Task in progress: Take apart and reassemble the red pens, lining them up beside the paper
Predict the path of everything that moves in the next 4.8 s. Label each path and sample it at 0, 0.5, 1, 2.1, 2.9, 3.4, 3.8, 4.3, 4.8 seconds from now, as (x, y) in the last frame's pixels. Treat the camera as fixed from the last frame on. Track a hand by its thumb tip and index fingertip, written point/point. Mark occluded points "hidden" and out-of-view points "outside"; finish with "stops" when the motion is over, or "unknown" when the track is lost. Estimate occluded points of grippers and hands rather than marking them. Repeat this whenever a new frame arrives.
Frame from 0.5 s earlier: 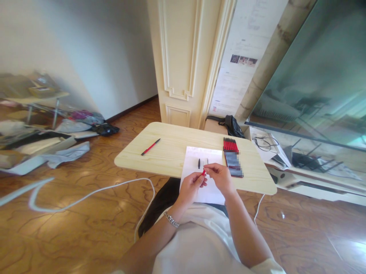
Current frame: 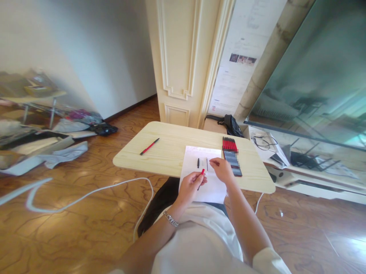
thin ink refill: (207, 164) (207, 161) (212, 159) (203, 166) (206, 164) (206, 165) (206, 165) (201, 168) (199, 165)
right hand: (211, 163)/(209, 162) (208, 161)/(209, 162) (216, 153)/(215, 152) (204, 161)/(205, 163) (212, 153)/(211, 152) (210, 155)/(209, 154) (211, 155)/(210, 153) (204, 163)/(202, 161) (200, 157)/(201, 157)

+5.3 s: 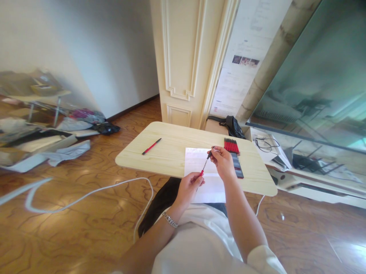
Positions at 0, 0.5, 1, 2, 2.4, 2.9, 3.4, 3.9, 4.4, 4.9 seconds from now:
red pen: (200, 177) (201, 177) (203, 177) (204, 177) (203, 177) (205, 177) (205, 177) (203, 178) (205, 179) (197, 168)
black pen grip tip: (210, 155) (205, 165) (207, 167) (208, 166) (208, 168) (209, 167) (208, 170) (206, 169) (207, 172) hidden
left hand: (203, 177)/(204, 176) (204, 177)/(205, 175) (205, 177)/(207, 178) (207, 179)/(203, 181) (207, 181)/(204, 181) (208, 181)/(205, 182) (208, 181)/(205, 182) (207, 181)/(205, 182) (208, 181)/(205, 183) (200, 169)/(199, 167)
right hand: (214, 150)/(213, 149) (207, 158)/(207, 157) (209, 162)/(208, 161) (206, 166)/(207, 169) (207, 165)/(207, 170) (208, 166)/(208, 169) (208, 166)/(207, 166) (210, 166)/(206, 165) (208, 167)/(206, 169) (209, 171)/(207, 173)

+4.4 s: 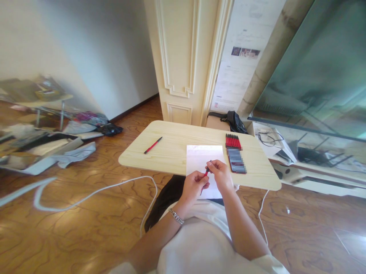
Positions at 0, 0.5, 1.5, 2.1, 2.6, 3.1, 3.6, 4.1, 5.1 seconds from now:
red pen: (206, 175) (198, 165) (227, 167) (224, 158) (213, 149) (212, 148) (210, 149) (210, 148) (227, 155)
left hand: (209, 177)/(207, 179) (201, 166)/(200, 164) (197, 167)/(195, 163) (196, 161)/(198, 158) stops
right hand: (209, 163)/(207, 165) (210, 167)/(208, 169) (238, 153)/(234, 158) (238, 143)/(228, 148) (223, 138)/(215, 144) (205, 146)/(207, 148) (202, 150)/(202, 152) (202, 149)/(202, 151) (237, 146)/(227, 148)

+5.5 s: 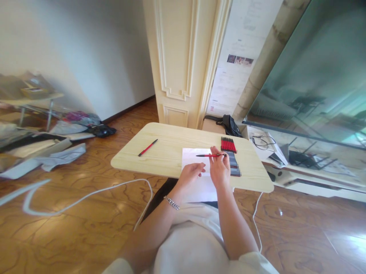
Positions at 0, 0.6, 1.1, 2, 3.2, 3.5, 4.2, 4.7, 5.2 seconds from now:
red pen: (212, 155) (209, 166) (239, 147) (235, 147) hidden hidden hidden hidden hidden
red pen: (148, 148) (148, 148) (148, 148) (148, 148) (170, 154) (192, 165) (197, 166) (196, 170) (200, 171)
left hand: (202, 164)/(205, 167) (209, 163)/(211, 164) (202, 168)/(202, 166) (183, 159)/(182, 157) (169, 158)/(170, 161) (194, 167)/(192, 166) (198, 169)/(196, 171) (190, 171)/(190, 174) (192, 169)/(192, 171)
right hand: (221, 157)/(220, 156) (213, 173)/(211, 168) (240, 150)/(241, 150) (236, 149)/(237, 150) (202, 173)/(201, 169) (201, 172)/(202, 167) (207, 170)/(203, 166) (198, 157)/(201, 159) (197, 156)/(201, 159)

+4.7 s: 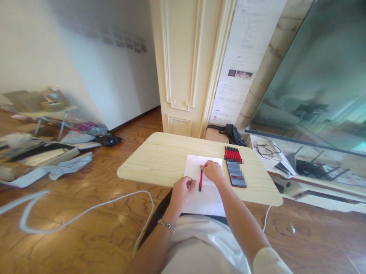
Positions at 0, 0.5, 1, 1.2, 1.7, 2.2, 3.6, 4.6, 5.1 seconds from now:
red pen: (201, 180) (205, 180) (203, 189) (206, 187) (204, 198) (203, 199) (203, 198) (195, 199) (196, 202)
black pen grip tip: hidden hidden (204, 176) (205, 177) (207, 177) (206, 178) (206, 175) (198, 171) (198, 171)
left hand: (195, 181)/(194, 185) (197, 179)/(197, 181) (206, 182)/(205, 184) (207, 183)/(206, 188) (208, 184)/(209, 189) (207, 184)/(210, 190) (208, 185)/(209, 187) (200, 184)/(202, 185) (202, 186)/(203, 188)
right hand: (202, 166)/(205, 168) (202, 165)/(205, 169) (205, 171)/(201, 173) (206, 171)/(202, 175) (208, 172)/(204, 173) (208, 173)/(205, 174) (208, 175)/(205, 173) (203, 166)/(201, 171) (204, 164)/(204, 170)

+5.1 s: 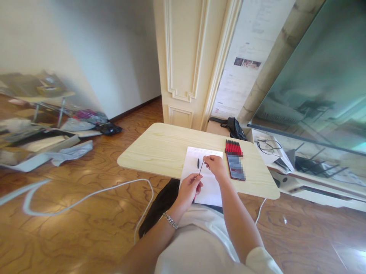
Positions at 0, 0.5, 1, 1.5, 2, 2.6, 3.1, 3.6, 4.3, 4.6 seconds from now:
red pen: (196, 192) (195, 194) (197, 192) (197, 191) (199, 186) (200, 188) (201, 186) (203, 182) (213, 166) (213, 167)
right hand: (205, 156)/(204, 162) (205, 161)/(206, 165) (206, 162)/(203, 165) (207, 163)/(208, 168) (207, 165)/(204, 169) (204, 173)/(200, 174) (210, 164)/(208, 165) (205, 182)/(204, 180) (214, 164)/(215, 165) (220, 167)/(218, 169)

